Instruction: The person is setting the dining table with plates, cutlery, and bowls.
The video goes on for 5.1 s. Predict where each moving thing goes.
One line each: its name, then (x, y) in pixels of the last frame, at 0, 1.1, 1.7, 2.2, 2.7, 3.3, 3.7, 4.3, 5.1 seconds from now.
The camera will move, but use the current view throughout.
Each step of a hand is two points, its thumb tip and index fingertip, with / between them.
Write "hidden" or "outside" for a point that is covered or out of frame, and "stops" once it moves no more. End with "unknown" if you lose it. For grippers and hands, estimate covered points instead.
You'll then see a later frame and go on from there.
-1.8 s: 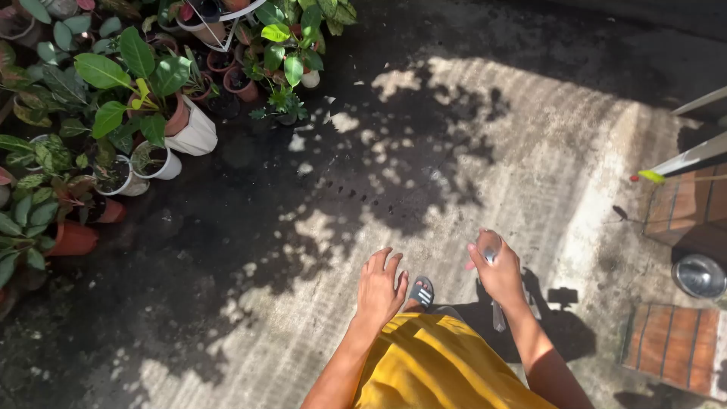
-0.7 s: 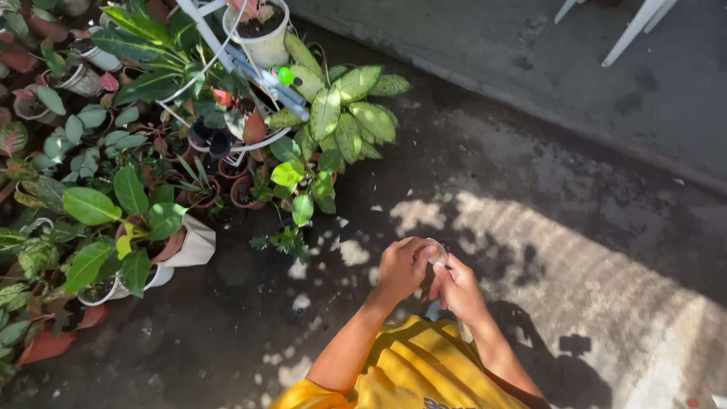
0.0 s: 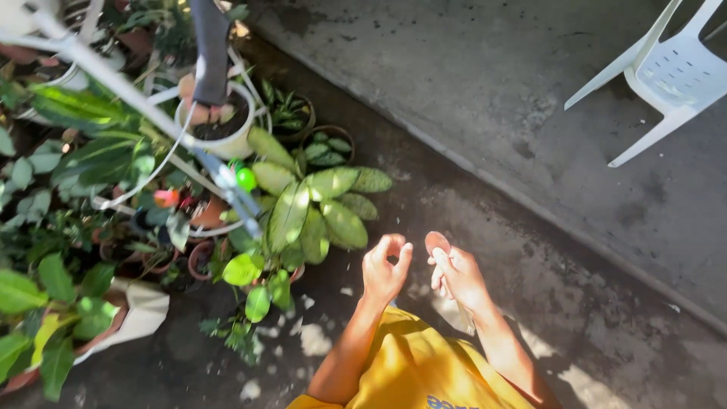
metal spoon: (449, 273) outside outside outside outside outside outside outside outside
left hand: (410, 246)/(402, 243) outside outside outside outside outside outside outside outside
right hand: (436, 251)/(431, 262) outside outside outside outside outside outside outside outside

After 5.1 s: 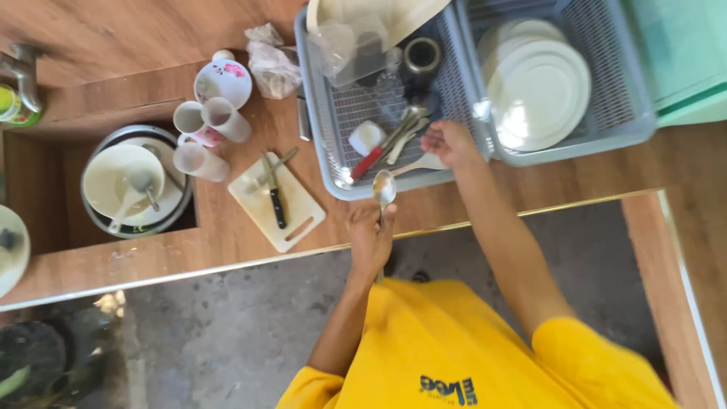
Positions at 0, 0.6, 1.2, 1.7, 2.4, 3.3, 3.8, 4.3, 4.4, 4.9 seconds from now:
metal spoon: (382, 216) (343, 170) (357, 194) (377, 251) outside outside outside outside outside outside
metal fork: (400, 136) hidden hidden (430, 185) outside outside outside outside outside outside
left hand: (394, 207)/(385, 219) (355, 160)/(348, 184) (369, 185)/(364, 211) (377, 241)/(383, 237) outside outside outside outside outside outside
right hand: (433, 122)/(430, 123) (416, 134)/(420, 140) (424, 133)/(423, 136) (426, 183)/(424, 177) outside outside outside outside outside outside

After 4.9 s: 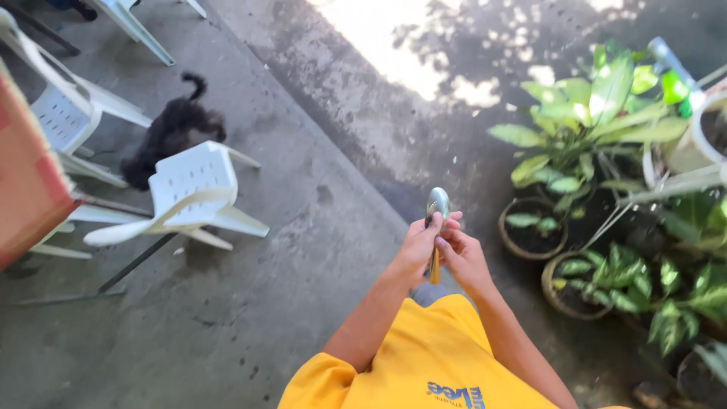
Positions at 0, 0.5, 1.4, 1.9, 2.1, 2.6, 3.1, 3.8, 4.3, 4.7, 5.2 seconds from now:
metal spoon: (436, 232) (496, 85) outside outside outside outside outside outside outside outside outside
metal fork: (432, 239) (461, 103) outside outside outside outside outside outside outside outside outside
left hand: (437, 213)/(454, 225) (460, 75)/(469, 92) outside outside outside outside outside outside outside outside outside
right hand: (438, 243)/(431, 238) (499, 93)/(494, 90) outside outside outside outside outside outside outside outside outside

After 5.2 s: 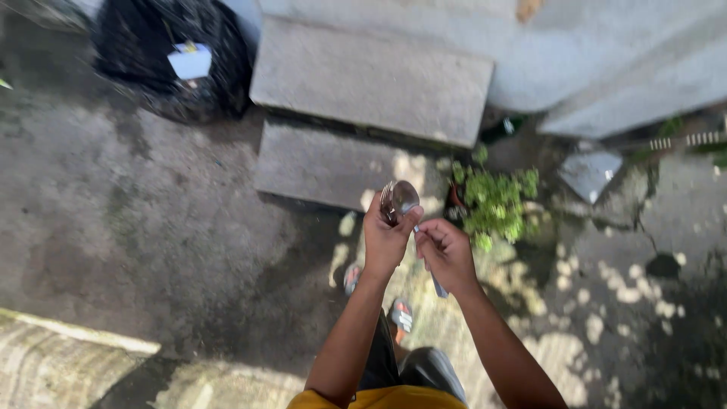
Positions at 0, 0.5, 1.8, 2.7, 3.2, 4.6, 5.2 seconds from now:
metal spoon: (419, 234) outside outside hidden hidden hidden hidden
metal fork: (387, 208) outside outside hidden hidden hidden hidden
left hand: (420, 207)/(408, 198) outside unknown
right hand: (419, 235)/(417, 234) outside unknown

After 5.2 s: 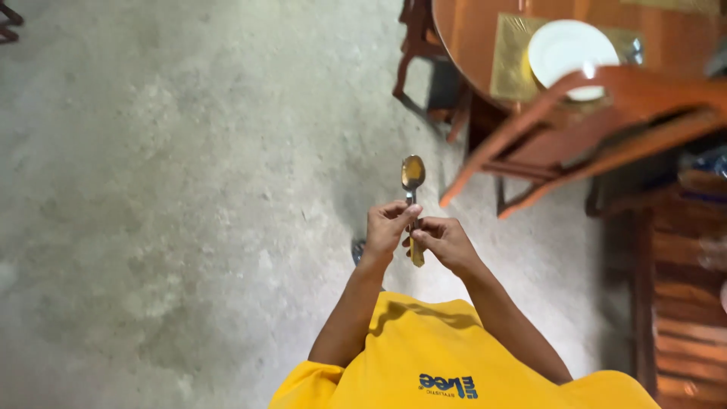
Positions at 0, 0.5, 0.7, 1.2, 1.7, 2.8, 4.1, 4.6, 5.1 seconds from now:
metal spoon: (412, 209) (358, 88) (351, 47) outside outside outside outside outside outside
metal fork: (411, 214) (356, 92) (350, 50) outside outside outside outside outside outside
left hand: (417, 207)/(417, 216) (359, 83)/(364, 84) (351, 41)/(348, 34) outside outside outside outside stops
right hand: (415, 233)/(407, 233) (361, 107)/(355, 110) (355, 64)/(350, 71) outside outside outside outside stops

